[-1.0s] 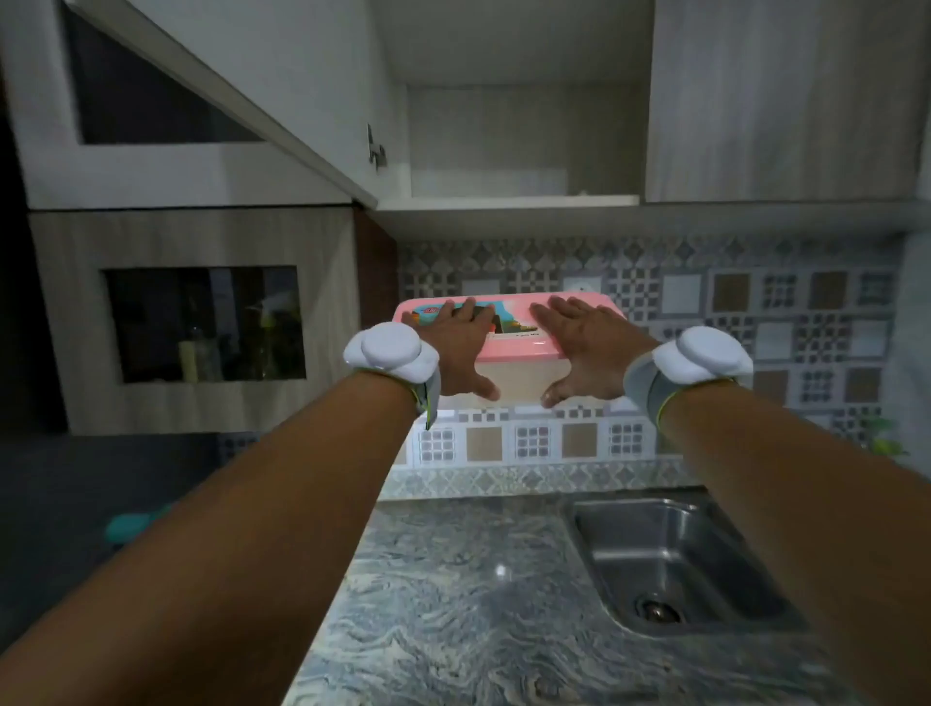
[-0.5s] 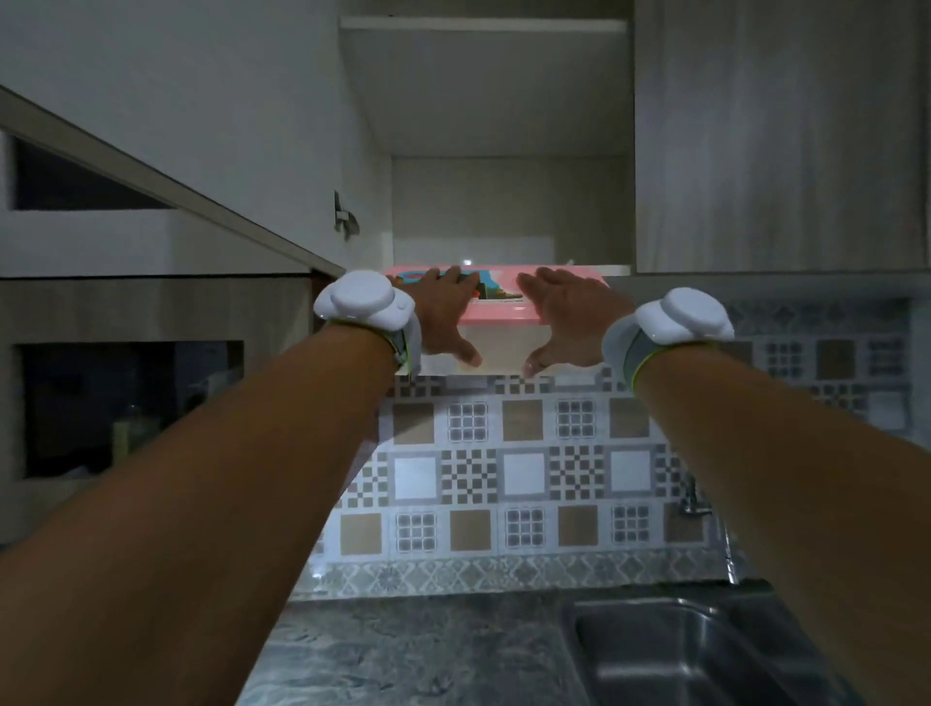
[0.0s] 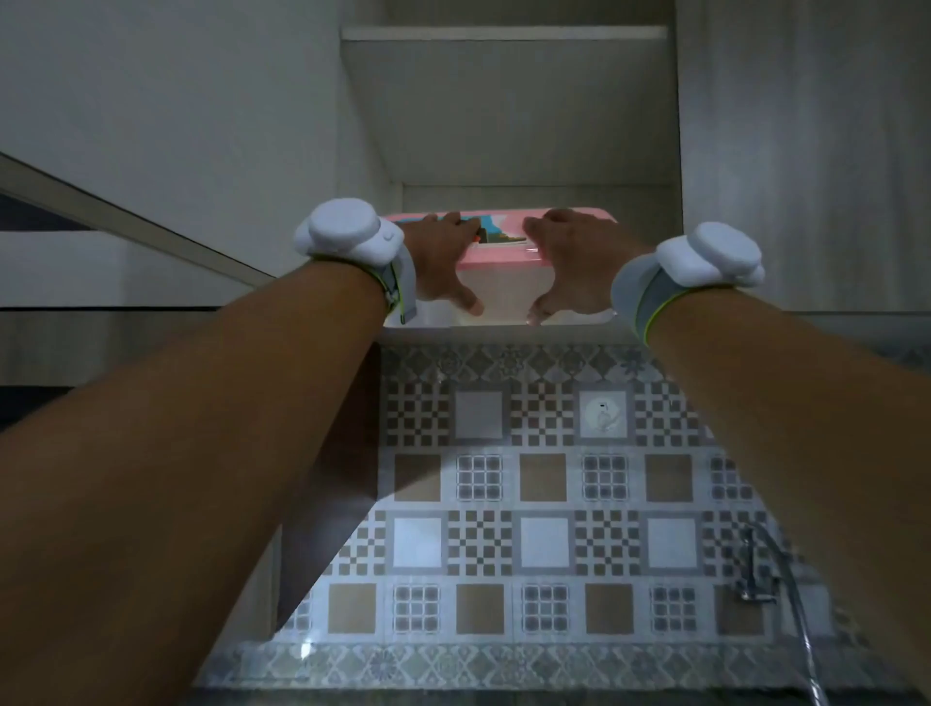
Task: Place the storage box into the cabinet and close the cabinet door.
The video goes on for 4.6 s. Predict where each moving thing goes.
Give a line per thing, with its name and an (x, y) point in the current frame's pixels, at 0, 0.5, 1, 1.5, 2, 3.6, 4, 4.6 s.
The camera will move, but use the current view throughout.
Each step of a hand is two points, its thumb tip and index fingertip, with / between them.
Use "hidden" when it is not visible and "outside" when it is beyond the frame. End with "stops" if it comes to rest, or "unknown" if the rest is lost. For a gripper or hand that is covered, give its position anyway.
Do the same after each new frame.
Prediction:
plastic storage box with pink lid: (503, 269) (488, 259) (488, 274) (484, 280) (479, 282) (520, 277) stops
white cabinet door: (175, 124) (175, 124) (175, 124) (175, 124) (175, 124) outside outside outside
left hand: (485, 307)/(477, 222) (473, 280)/(468, 224) (475, 289)/(470, 262) (474, 288)/(462, 260) (472, 292)/(462, 253) unknown
right hand: (525, 325)/(528, 230) (505, 300)/(511, 231) (508, 302)/(511, 249) (498, 293)/(511, 261) (502, 288)/(512, 248) outside unknown

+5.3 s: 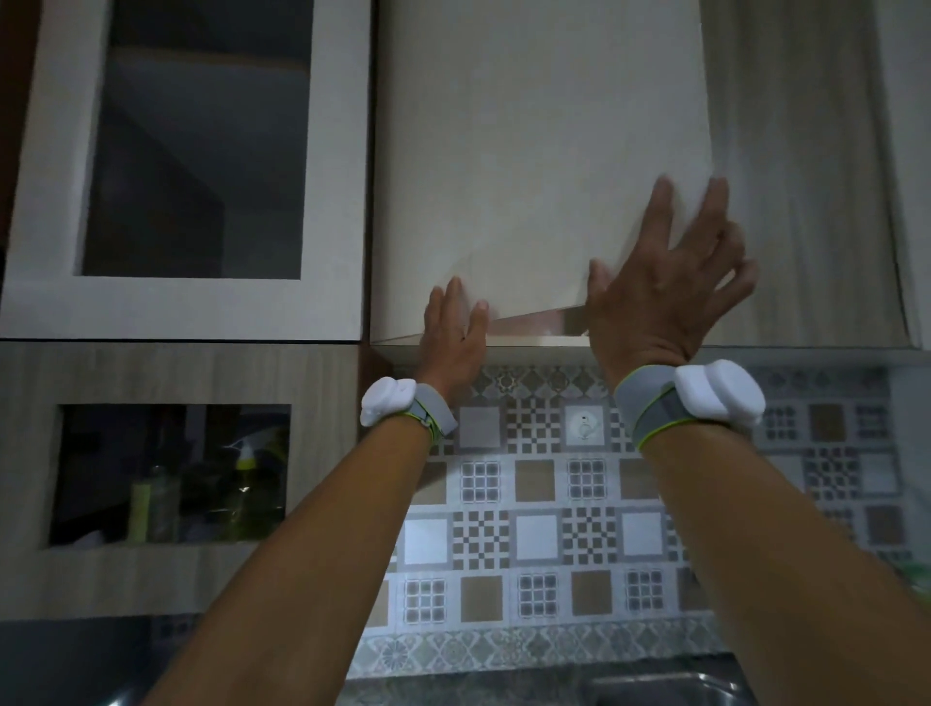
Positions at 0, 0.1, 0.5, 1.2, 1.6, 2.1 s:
white cabinet door: (541, 160) (544, 160) (550, 201) (524, 226) (507, 237) (508, 244)
left hand: (483, 303)/(457, 278) (489, 300)/(463, 275) (508, 305)/(474, 273) (518, 316)/(480, 276) (514, 326)/(481, 283) (511, 332)/(483, 288)
right hand: (604, 261)/(674, 184) (601, 276)/(667, 204) (603, 302)/(654, 260) (560, 322)/(590, 289) (553, 333)/(580, 304) (550, 345)/(575, 316)

